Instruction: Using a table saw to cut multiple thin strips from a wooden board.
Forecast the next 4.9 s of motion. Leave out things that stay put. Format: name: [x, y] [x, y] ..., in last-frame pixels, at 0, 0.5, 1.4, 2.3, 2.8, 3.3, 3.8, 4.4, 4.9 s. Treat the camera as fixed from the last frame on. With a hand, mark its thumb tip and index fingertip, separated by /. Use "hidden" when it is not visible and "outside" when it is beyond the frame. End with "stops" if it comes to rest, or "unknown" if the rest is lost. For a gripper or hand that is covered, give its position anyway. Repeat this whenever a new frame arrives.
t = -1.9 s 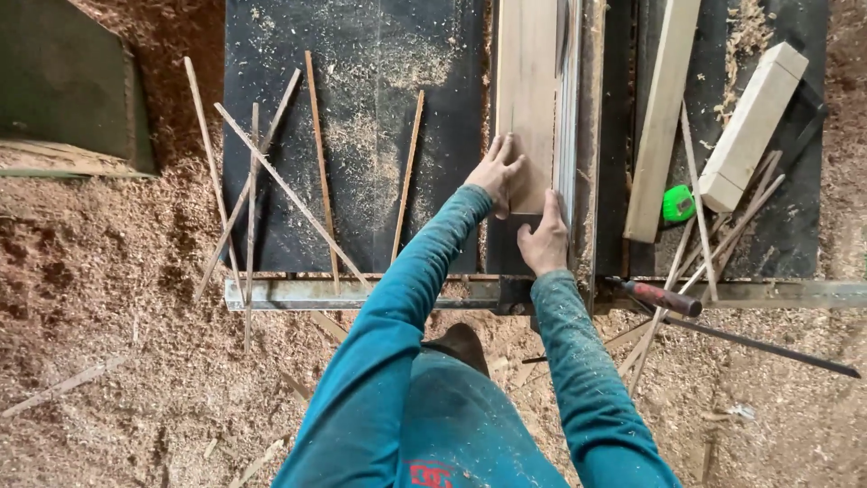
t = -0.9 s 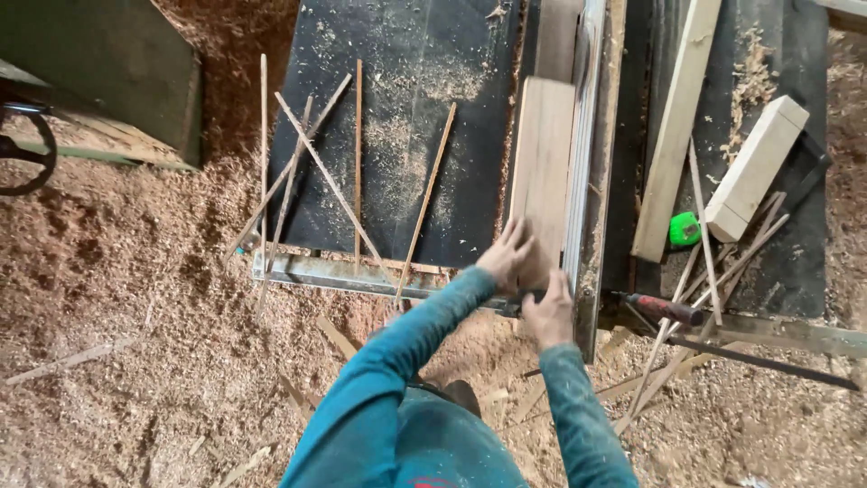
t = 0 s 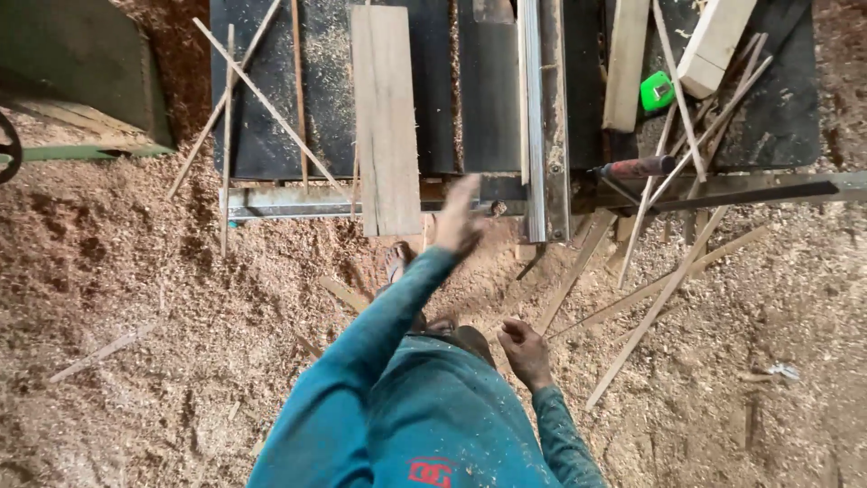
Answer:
thin wooden strip: [523, 92] [523, 147] [513, 75] [506, 30] [509, 4] [507, 56] [515, 137] [556, 154] [515, 145]
left hand: [477, 209]/[473, 173] [533, 238]/[520, 221] [524, 167]/[526, 130] [527, 129]/[528, 99] [461, 222]/[473, 200] [455, 237]/[467, 213] [508, 208]/[515, 179] [568, 222]/[567, 217] [526, 212]/[526, 178]
right hand: [496, 333]/[503, 320] [523, 318]/[523, 308] [508, 219]/[509, 200] [512, 169]/[507, 136] [519, 125]/[518, 95] [514, 188]/[514, 148] [510, 243]/[511, 219] [562, 329]/[562, 321] [530, 264]/[525, 267]

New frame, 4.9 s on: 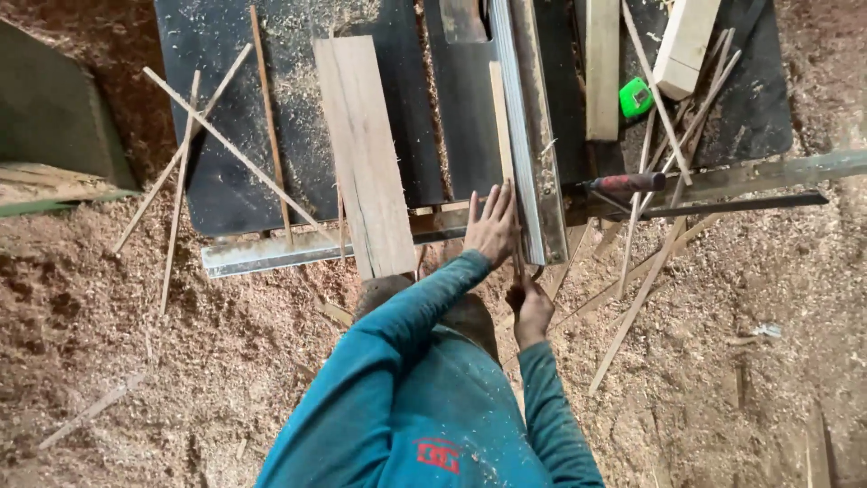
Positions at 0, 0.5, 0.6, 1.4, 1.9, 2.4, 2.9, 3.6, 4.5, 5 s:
thin wooden strip: [505, 165] [499, 109] [499, 106] [495, 75] [492, 47] [496, 49] [490, 27] [487, 6] [506, 141] [503, 183]
thin wooden strip: hidden hidden hidden hidden hidden hidden hidden hidden [523, 139] [514, 179]
left hand: [521, 226]/[517, 193] [513, 174]/[510, 139] [514, 171]/[510, 136] [504, 169]/[509, 143] [503, 141]/[511, 118] [506, 144]/[511, 119] [503, 122]/[508, 101] [498, 100]/[504, 84] [517, 231]/[518, 223] [518, 280]/[513, 267]
right hand: [530, 278]/[524, 281] [509, 240]/[504, 222] [516, 230]/[506, 211] [501, 218]/[502, 177] [491, 191]/[496, 148] [497, 169]/[495, 131] [493, 160]/[494, 116] [481, 151]/[493, 99] [514, 276]/[509, 242] [514, 301]/[518, 295]

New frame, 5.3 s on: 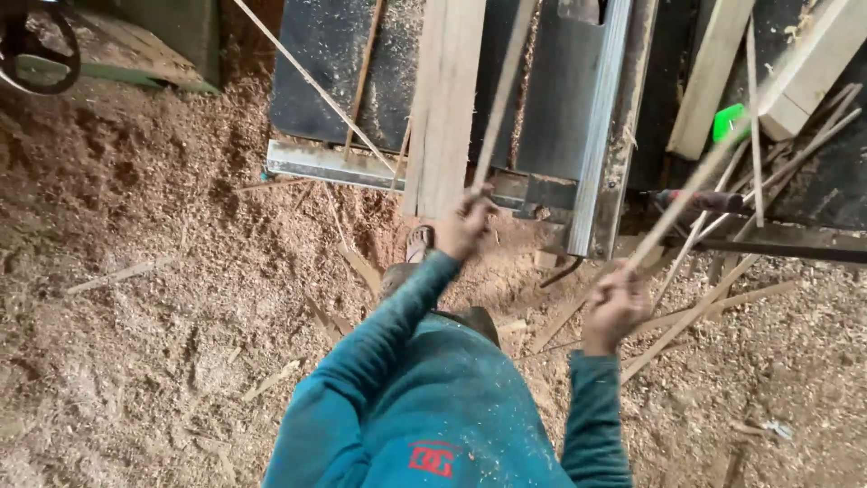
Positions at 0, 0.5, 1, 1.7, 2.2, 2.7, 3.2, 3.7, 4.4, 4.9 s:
wide wooden board: [444, 95] [451, 98] [515, 89] [560, 166] [570, 107] [574, 85] [575, 63] [582, 43] [582, 37] [559, 166]
thin wooden strip: [503, 95] [373, 76] stops
thin wooden strip: [704, 169] [770, 161] stops
left hand: [487, 205]/[492, 193] [442, 202]/[459, 183] outside [515, 284]/[555, 229] [525, 226]/[566, 166] [531, 200]/[569, 144] [536, 184]/[555, 138] [544, 149]/[564, 105] [546, 142]/[566, 99] [512, 239]/[555, 222]
right hand: [618, 270]/[617, 262] [524, 231]/[525, 217] [567, 252]/[549, 228] [571, 255]/[559, 259] [548, 220]/[559, 193] [546, 201]/[560, 171] [549, 185]/[559, 159] [555, 153]/[565, 131] [557, 144]/[568, 122] [557, 273]/[551, 270]

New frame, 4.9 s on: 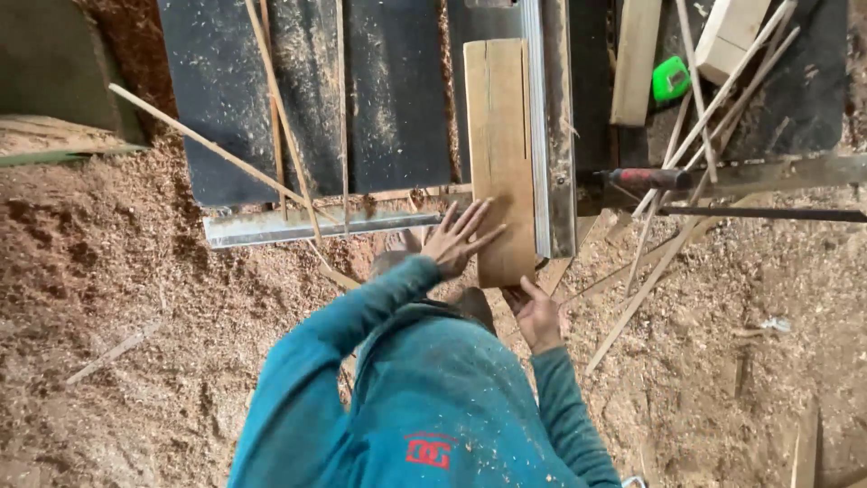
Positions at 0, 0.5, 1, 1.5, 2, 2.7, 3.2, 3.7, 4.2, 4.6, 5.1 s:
wide wooden board: [500, 163] [521, 176] [501, 153] [500, 95] [494, 61] [489, 10] outside outside [495, 49] [493, 159] [388, 121]
left hand: [470, 250]/[506, 227] [480, 122]/[484, 104] [485, 278]/[503, 220] [484, 216]/[498, 155] [483, 191]/[496, 131] [474, 148]/[492, 80] [471, 114]/[490, 42] [473, 92]/[488, 26] [493, 193]/[499, 125] [498, 257]/[491, 252] [506, 184]/[503, 153]
right hand: [521, 275]/[517, 268] [552, 300]/[545, 287] [517, 249]/[521, 256] [494, 231]/[518, 193] [498, 205]/[523, 160] [502, 157]/[523, 105] [499, 119]/[520, 68] [495, 100]/[515, 49] [502, 194]/[515, 157] [515, 308]/[514, 287] [502, 338]/[506, 323]

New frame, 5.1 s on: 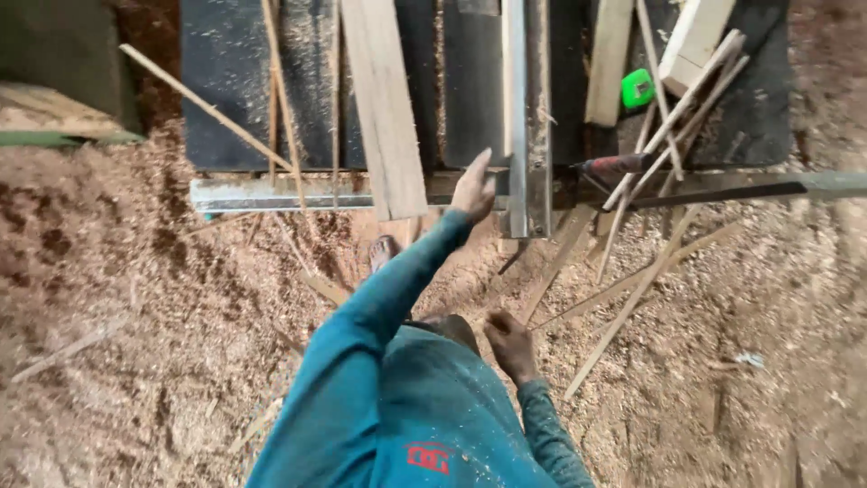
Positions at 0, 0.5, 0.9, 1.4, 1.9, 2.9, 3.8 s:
thin wooden strip: [508, 75] [508, 142] [503, 134] [500, 78] [495, 48] [499, 4] [490, 136]
left hand: [490, 179]/[489, 149] [511, 231]/[501, 218] [498, 213]/[513, 177] [506, 156]/[513, 125] [506, 133]/[511, 99] [426, 256]/[437, 243] [455, 166]/[504, 132]
right hand: [480, 325]/[485, 313] [501, 288]/[514, 280] [503, 244]/[499, 245] [495, 217]/[497, 193] [500, 183]/[496, 159] [509, 119]/[505, 86] [508, 260]/[505, 241]

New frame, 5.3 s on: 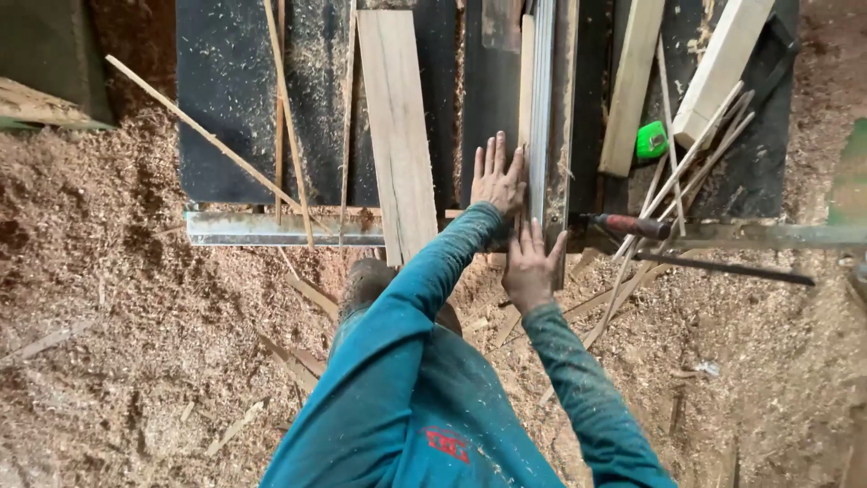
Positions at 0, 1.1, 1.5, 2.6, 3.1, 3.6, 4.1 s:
thin wooden strip: [524, 119] [523, 58] [522, 44] [525, 22] [524, 52] [515, 200] [513, 254]
left hand: [528, 186]/[521, 149] [454, 295]/[465, 276] [453, 294]/[467, 275] [439, 305]/[450, 285] [441, 319]/[453, 297] [523, 272]/[518, 264] [519, 334]/[515, 319]
right hand: [519, 252]/[512, 232] [519, 194]/[517, 158] [519, 173]/[516, 137] [525, 132]/[520, 116] [526, 161]/[519, 144] [515, 322]/[525, 306] [523, 359]/[513, 355]

